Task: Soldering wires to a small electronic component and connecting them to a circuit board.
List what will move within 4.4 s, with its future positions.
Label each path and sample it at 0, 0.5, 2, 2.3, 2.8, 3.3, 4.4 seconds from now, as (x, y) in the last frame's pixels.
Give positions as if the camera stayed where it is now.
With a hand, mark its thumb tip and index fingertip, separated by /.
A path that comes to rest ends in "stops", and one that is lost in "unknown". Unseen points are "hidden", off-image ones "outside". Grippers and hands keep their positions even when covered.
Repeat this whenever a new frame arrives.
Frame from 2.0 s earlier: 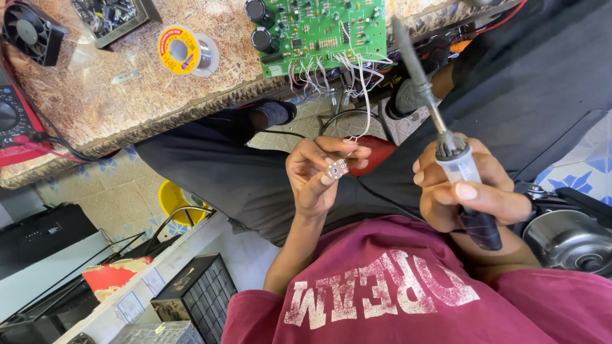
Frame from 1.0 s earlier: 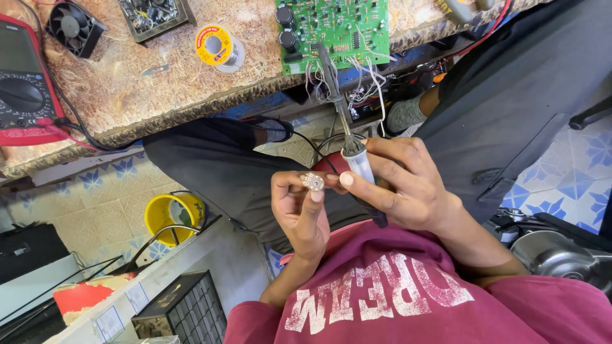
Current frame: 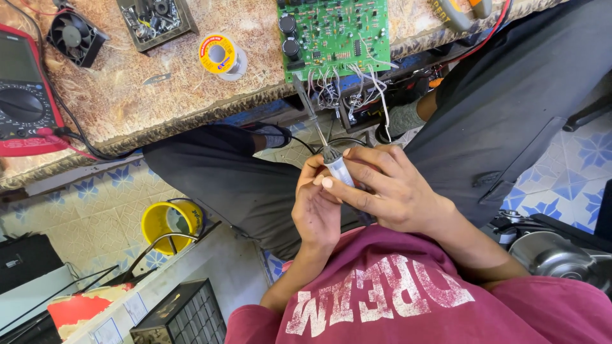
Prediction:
soldering iron: (332, 158) (327, 155) (339, 135) (347, 128) (343, 122) (363, 88) (382, 55)
yellow-orange and grey cutting pliers: (459, 10) (459, 10) (459, 10) (459, 10) (459, 10) (459, 10) outside
white wire lead: (382, 100) (382, 100) (391, 96) (390, 93) (387, 89) (404, 91) (443, 73)
left hand: (319, 179)/(321, 166) (336, 195)/(352, 192) (396, 131)/(400, 121) (402, 128)/(405, 116) (401, 124)/(404, 114) (423, 105)/(427, 91) (433, 84)/(430, 91)
right hand: (361, 198)/(324, 185) (352, 204)/(322, 178) (406, 131)/(405, 131) (410, 126)/(408, 126) (408, 119)/(412, 112) (427, 99)/(431, 98) outside

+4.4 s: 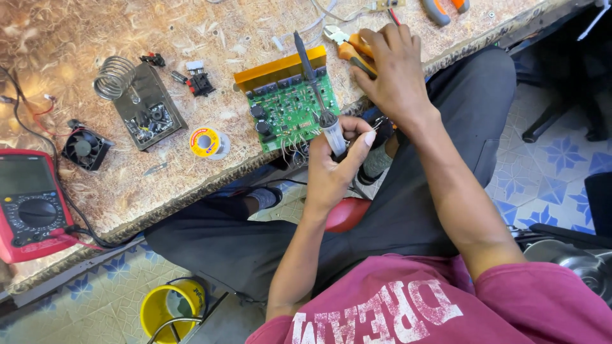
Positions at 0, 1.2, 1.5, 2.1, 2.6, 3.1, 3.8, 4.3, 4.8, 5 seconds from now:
soldering iron: (328, 120) (334, 130) (329, 130) (321, 127) (325, 130) (323, 129) (324, 129) (326, 128) (314, 126) (312, 127)
yellow-orange and grey cutting pliers: (354, 49) (392, 156) (400, 151) (405, 158) (407, 161) (409, 162) (411, 162) (412, 159) (409, 159) (402, 154)
right hand: (351, 68)/(363, 36) (384, 165)/(383, 152) (385, 169)/(386, 144) (373, 163)/(382, 149) (371, 163)/(387, 152) (369, 160)/(388, 152) (377, 161)/(391, 152) (371, 160)/(387, 150) (364, 161)/(368, 157) (371, 156)/(374, 153)

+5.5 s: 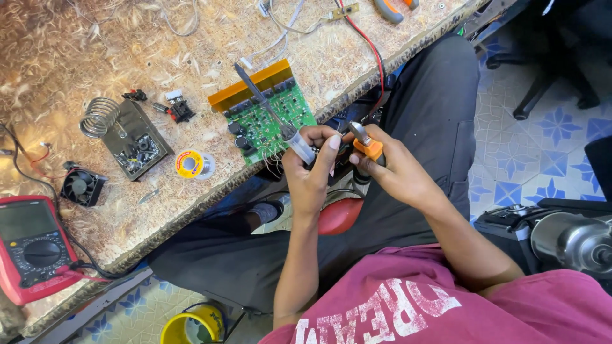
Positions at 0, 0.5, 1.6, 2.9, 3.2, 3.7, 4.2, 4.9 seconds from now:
soldering iron: (289, 134) (300, 137) (285, 131) (300, 131) (300, 130) (304, 132) (308, 132) (313, 131)
yellow-orange and grey cutting pliers: (368, 146) (388, 136) (358, 139) (377, 145) (375, 139) stops
left hand: (335, 137)/(337, 136) (344, 136)/(345, 131) (329, 134)/(328, 141) (342, 137)/(344, 135) (342, 137)/(344, 134) (345, 139)/(347, 137) (349, 139)/(351, 136) (352, 139)/(353, 136)
right hand: (350, 155)/(348, 142) (364, 138)/(363, 131) (347, 145)/(346, 129) (375, 145)/(369, 135) (373, 140)/(373, 127) (370, 140)/(377, 132) (376, 143)/(377, 129) (364, 138)/(377, 138)

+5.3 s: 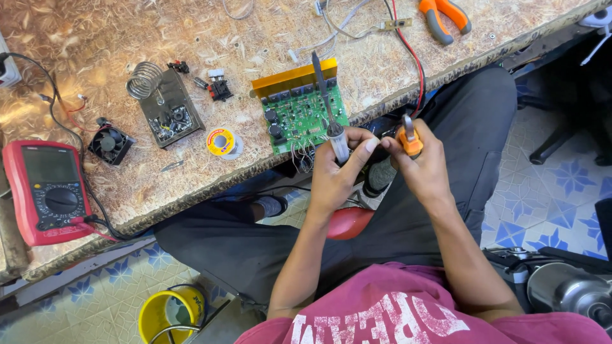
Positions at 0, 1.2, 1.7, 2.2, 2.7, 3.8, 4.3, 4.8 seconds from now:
soldering iron: (335, 130) (306, 162) (291, 202) (308, 199) (373, 184) (416, 190) (441, 174) (454, 155)
small potentiometer: hidden hidden (326, 211) (331, 212) (322, 224) (356, 229) (364, 219) (377, 212)
yellow-orange and grey cutting pliers: (410, 140) (378, 70) stops
white wire lead: (379, 138) (348, 149) stops
left hand: (374, 141)/(378, 137) (348, 168)/(352, 141) (292, 210)/(330, 184) (287, 213)/(340, 178) (292, 215)/(323, 185) (362, 231)/(352, 179) (362, 224)/(371, 190) (384, 223)/(373, 197)
right hand: (382, 140)/(395, 144) (387, 188)/(390, 171) (347, 236)/(313, 240) (343, 236)/(317, 232) (364, 235)/(376, 233) (387, 242)/(366, 226) (409, 232)/(383, 218) (388, 215)/(417, 214)

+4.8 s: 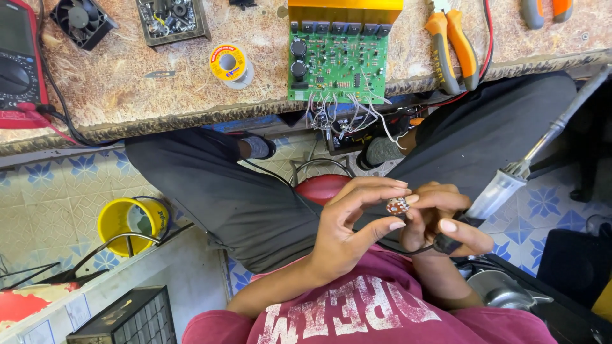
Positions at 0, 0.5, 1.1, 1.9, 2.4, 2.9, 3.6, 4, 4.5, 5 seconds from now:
soldering iron: (514, 173) (532, 159) (529, 150) (434, 132) (400, 136) (433, 133) (323, 108) (313, 106) (311, 106) (451, 137)
small potentiometer: (397, 205) (388, 185) (385, 172) (365, 181) (343, 177) (318, 173) (310, 169) (306, 168) (305, 169) (351, 176)
white wire lead: (382, 121) (382, 121) (382, 121) (368, 128) (357, 126) (351, 128) (347, 138) (341, 140) (341, 140) (370, 130)
left hand: (403, 221)/(400, 189) (390, 196)/(395, 172) (391, 186)/(392, 162) (369, 189)/(375, 171) (343, 186)/(340, 166) (321, 179)/(323, 162) (313, 177)/(320, 160) (308, 176)/(315, 160) (307, 177)/(315, 160) (347, 183)/(357, 165)
right hand: (406, 211)/(443, 222) (420, 201)/(468, 211) (420, 198)/(465, 203) (381, 195)/(388, 191) (355, 192)/(359, 188) (417, 245)/(418, 196) (366, 121)/(360, 125) (354, 119)/(346, 122) (354, 120)/(348, 121) (516, 187)/(491, 175)

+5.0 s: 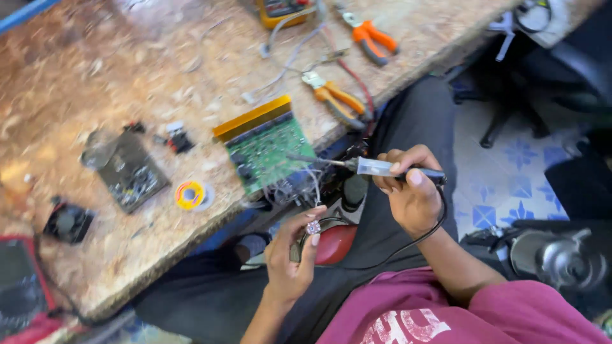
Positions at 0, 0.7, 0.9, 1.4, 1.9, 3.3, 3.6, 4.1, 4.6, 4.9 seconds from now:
soldering iron: (354, 165) outside outside (591, 228) (519, 185) outside outside (599, 236) (457, 150) (421, 130)
small potentiometer: (313, 227) (340, 183) (335, 196) (328, 194) (330, 186) hidden hidden (340, 185) (332, 174) (308, 186)
white wire lead: (316, 185) (341, 168) (335, 180) (333, 172) (329, 173) hidden hidden hidden hidden (302, 168)
left hand: (312, 235)/(314, 217) (378, 195)/(378, 185) (374, 201)/(374, 191) (328, 199)/(330, 188) (332, 193)/(335, 186) unknown
right hand: (411, 174)/(396, 174) outside outside outside/(590, 260) (587, 267)/(559, 234) outside outside outside/(573, 264) (517, 207)/(484, 188) (477, 188)/(453, 159)

